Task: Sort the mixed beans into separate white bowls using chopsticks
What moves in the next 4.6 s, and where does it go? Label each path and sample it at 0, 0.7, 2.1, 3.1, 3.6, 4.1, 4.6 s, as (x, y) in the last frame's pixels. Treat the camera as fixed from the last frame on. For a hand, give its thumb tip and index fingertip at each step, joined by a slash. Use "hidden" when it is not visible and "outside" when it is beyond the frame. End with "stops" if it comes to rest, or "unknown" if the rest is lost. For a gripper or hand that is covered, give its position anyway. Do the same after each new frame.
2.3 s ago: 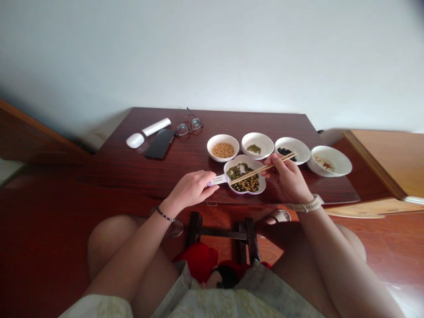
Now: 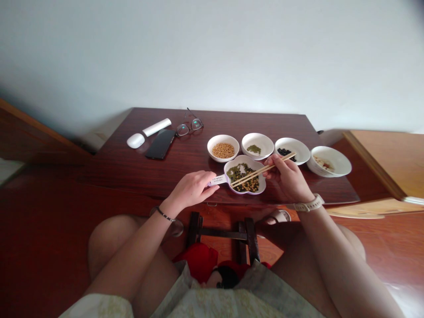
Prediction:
pair of wooden chopsticks: (263, 170) (270, 142) (269, 155) (269, 158) (268, 158) (270, 157) (271, 144)
right hand: (274, 154)/(270, 165) (287, 129)/(283, 140) (278, 136)/(274, 151) (279, 139)/(273, 153) (278, 140)/(273, 154) (281, 138)/(278, 152) (287, 132)/(285, 142)

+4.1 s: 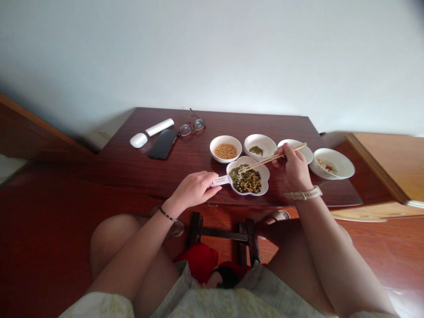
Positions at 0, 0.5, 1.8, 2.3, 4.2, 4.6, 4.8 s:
pair of wooden chopsticks: (272, 158) (274, 145) (269, 159) (270, 159) (348, 154) (316, 159) (300, 161)
right hand: (284, 140)/(280, 154) (290, 133)/(289, 143) (280, 141)/(274, 155) (278, 142)/(274, 155) (368, 153)/(362, 156) unknown

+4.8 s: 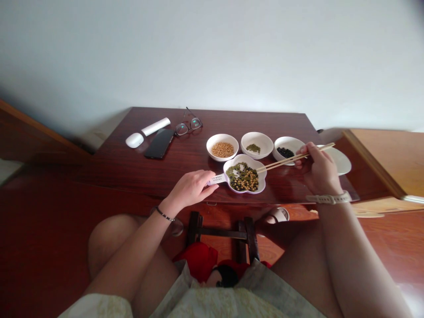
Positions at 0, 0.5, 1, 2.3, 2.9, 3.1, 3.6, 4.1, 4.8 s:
pair of wooden chopsticks: (296, 158) (276, 163) (272, 162) (269, 162) (267, 162) (266, 163) (266, 163) (265, 164) (262, 165)
right hand: (308, 140)/(305, 152) (286, 145)/(283, 158) (280, 144)/(278, 156) (277, 145)/(275, 157) (275, 146)/(272, 158) (274, 147)/(271, 158) (274, 147)/(272, 158) (272, 147)/(270, 159) (270, 148)/(269, 160)

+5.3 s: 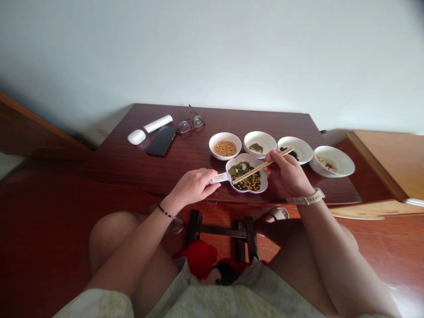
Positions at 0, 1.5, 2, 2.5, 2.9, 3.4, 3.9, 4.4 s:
pair of wooden chopsticks: (263, 165) (264, 165) (262, 165) (263, 164) (265, 165) (265, 164) (271, 160) (270, 138)
right hand: (271, 151)/(269, 161) (273, 150)/(271, 160) (270, 151)/(267, 161) (271, 150)/(268, 161) (275, 149)/(271, 160) (275, 149)/(272, 161) (284, 143)/(281, 153) (288, 127)/(283, 138)

